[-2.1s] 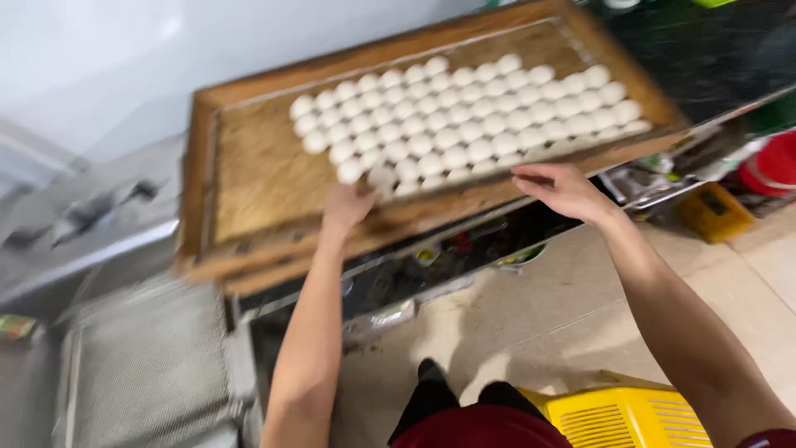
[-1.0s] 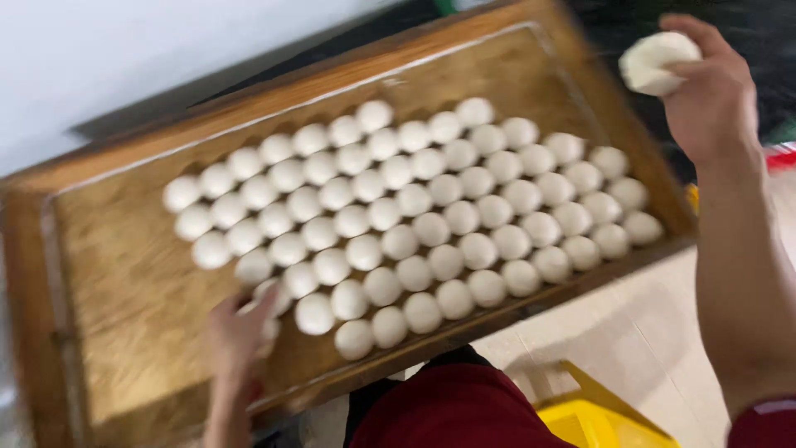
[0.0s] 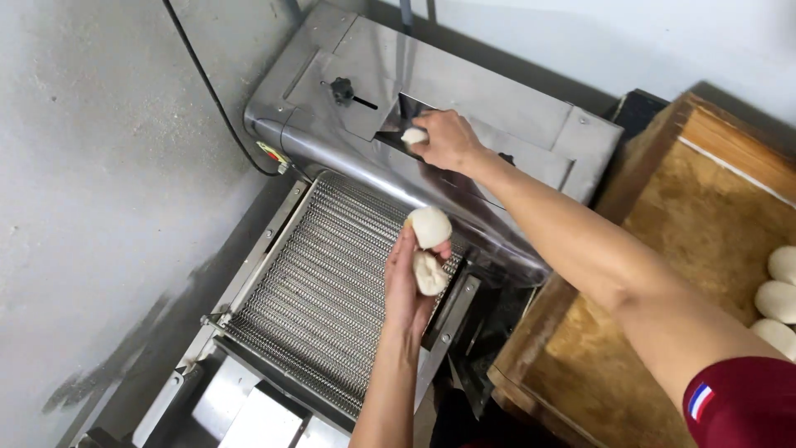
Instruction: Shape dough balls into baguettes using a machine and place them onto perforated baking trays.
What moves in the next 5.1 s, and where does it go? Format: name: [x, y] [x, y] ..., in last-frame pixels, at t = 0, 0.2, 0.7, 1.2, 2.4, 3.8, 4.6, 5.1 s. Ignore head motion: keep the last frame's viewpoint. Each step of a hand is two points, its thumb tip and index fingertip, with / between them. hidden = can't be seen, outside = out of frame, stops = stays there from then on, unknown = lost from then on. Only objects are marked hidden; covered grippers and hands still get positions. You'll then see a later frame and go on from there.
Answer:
round dough ball: [430, 274] [433, 225] [443, 204] hidden hidden hidden hidden hidden
round dough ball: [429, 227] [431, 183] hidden hidden hidden hidden hidden hidden
round dough ball: hidden hidden hidden hidden [726, 276] [434, 213] [430, 141] hidden
round dough ball: [786, 301] [786, 301] [786, 301] [786, 301] [786, 301] [430, 174] hidden hidden
left hand: [406, 228]/[427, 215] [410, 186]/[429, 174] [394, 189]/[429, 165] [403, 208]/[432, 182] [787, 251]/[762, 248] [404, 171]/[435, 165] [374, 194]/[393, 166] [295, 369]/[323, 341]
right hand: [413, 147]/[413, 133] [434, 152]/[436, 145] [427, 121]/[423, 111] [403, 121]/[408, 102] outside [428, 177]/[430, 161] [423, 148]/[424, 125] [598, 197]/[589, 180]

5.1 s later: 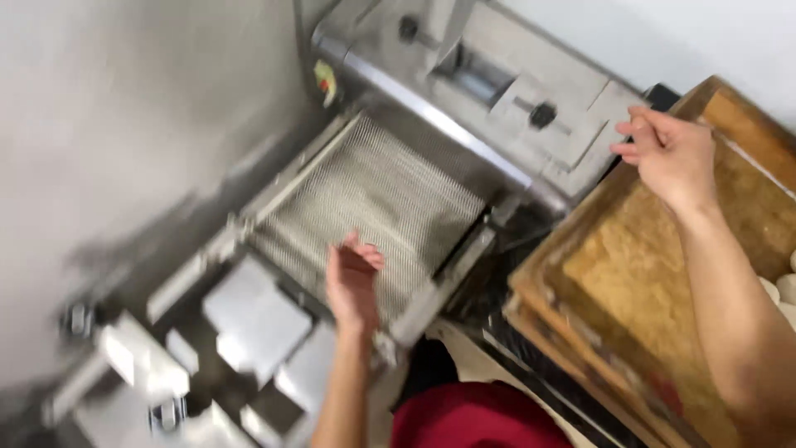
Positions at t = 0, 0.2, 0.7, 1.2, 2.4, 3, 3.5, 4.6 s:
left hand: [329, 249]/[356, 233] [237, 422]/[266, 396] outside outside outside outside outside outside
right hand: [638, 121]/[630, 109] [489, 255]/[473, 235] outside outside outside outside outside outside

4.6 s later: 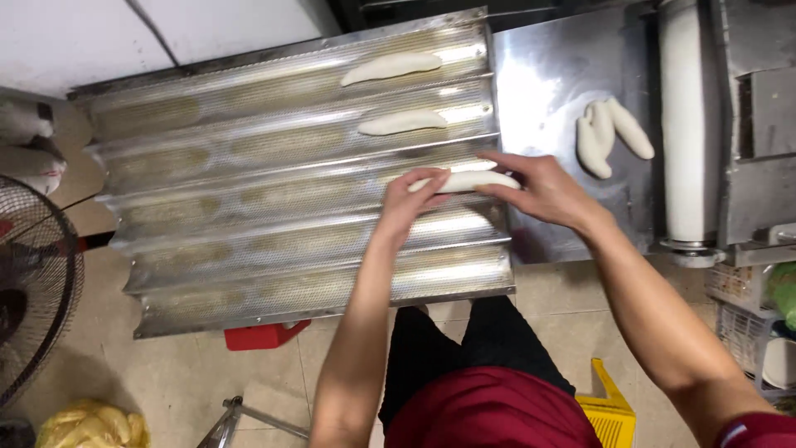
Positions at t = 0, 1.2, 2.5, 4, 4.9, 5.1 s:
rolled dough log: [464, 182] [416, 175] stops
rolled dough log: [602, 127] [627, 197] [486, 248] [426, 224] stops
rolled dough log: [590, 149] [607, 210] [594, 192] [538, 262] [444, 267] [444, 268]
left hand: [441, 177]/[445, 174] [573, 171]/[587, 172] [445, 234]/[459, 234] [502, 255]/[508, 237] [423, 279]/[405, 269] [432, 272]/[412, 261]
right hand: [483, 191]/[476, 162] [651, 186]/[631, 183] [504, 270]/[491, 242] [555, 247]/[535, 260] [494, 270]/[493, 256] [616, 162]/[623, 150]

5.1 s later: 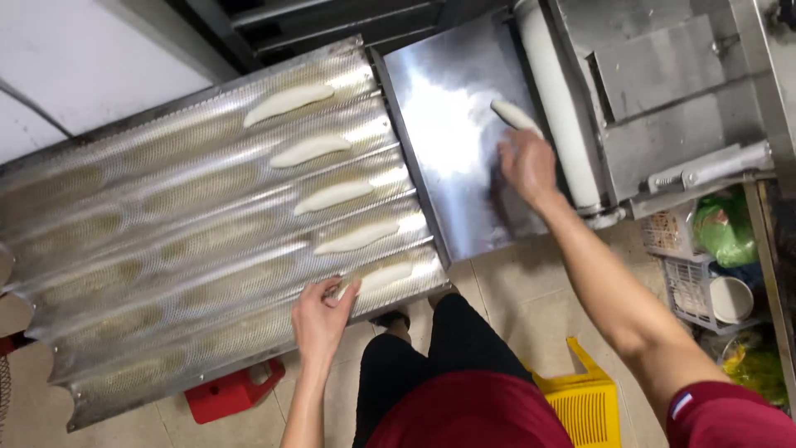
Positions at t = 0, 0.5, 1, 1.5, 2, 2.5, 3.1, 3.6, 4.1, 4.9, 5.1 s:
rolled dough log: [515, 117] [473, 121] [210, 176] [127, 145] [163, 145] hidden hidden hidden hidden hidden hidden
left hand: [356, 283]/[337, 278] [412, 164]/[412, 156] [204, 177]/[214, 174] [129, 150]/[127, 147] [341, 182]/[351, 180] outside outside outside outside outside outside
right hand: [502, 146]/[506, 134] [488, 108]/[470, 121] [216, 181]/[215, 159] [176, 143]/[174, 124] [496, 154]/[492, 133] outside outside outside unknown

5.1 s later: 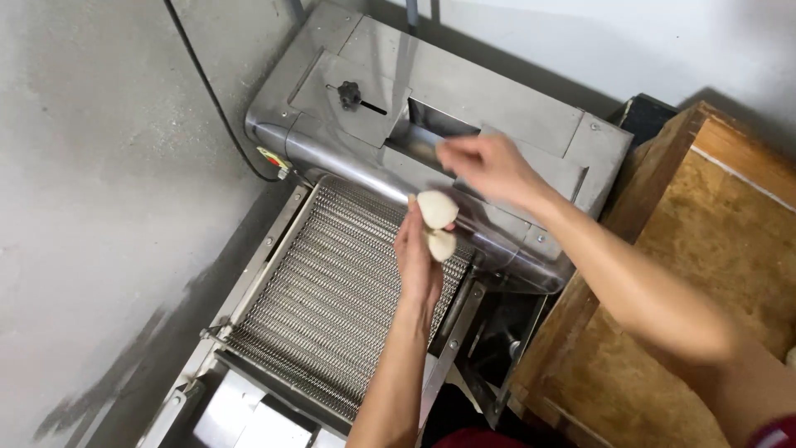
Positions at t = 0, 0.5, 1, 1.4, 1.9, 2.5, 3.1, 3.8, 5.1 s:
round dough ball: [442, 245] [448, 219] [427, 138] hidden hidden hidden hidden hidden hidden
round dough ball: hidden hidden hidden hidden outside [657, 314] [459, 290] [456, 222] hidden
round dough ball: outside outside outside outside outside outside [448, 146] hidden hidden
round dough ball: outside outside outside outside outside outside [457, 242] hidden hidden
left hand: [412, 208]/[436, 199] [386, 202]/[439, 182] [423, 216]/[457, 193] outside/[781, 269] outside outside [451, 242]/[465, 226] [404, 201]/[443, 184] outside
right hand: [443, 156]/[438, 144] [433, 142]/[431, 132] [440, 143]/[438, 122] outside outside outside [444, 160]/[444, 140] [437, 138]/[431, 122] outside

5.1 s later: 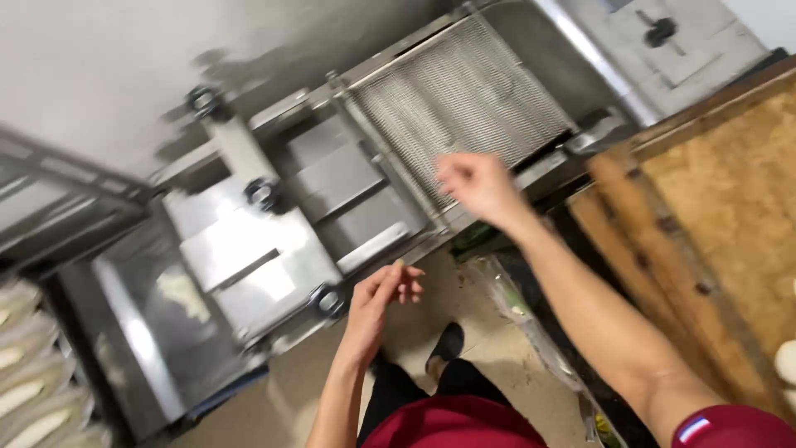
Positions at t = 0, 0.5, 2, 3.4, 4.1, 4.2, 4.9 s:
rolled dough log: hidden [176, 298] outside outside stops
rolled dough log: hidden hidden hidden [195, 299] [195, 299] [219, 292] outside
left hand: [400, 272]/[422, 279] outside outside outside outside outside outside
right hand: [447, 169]/[437, 164] [189, 304]/[193, 298] outside outside [205, 286]/[216, 283] [225, 283]/[237, 286] outside

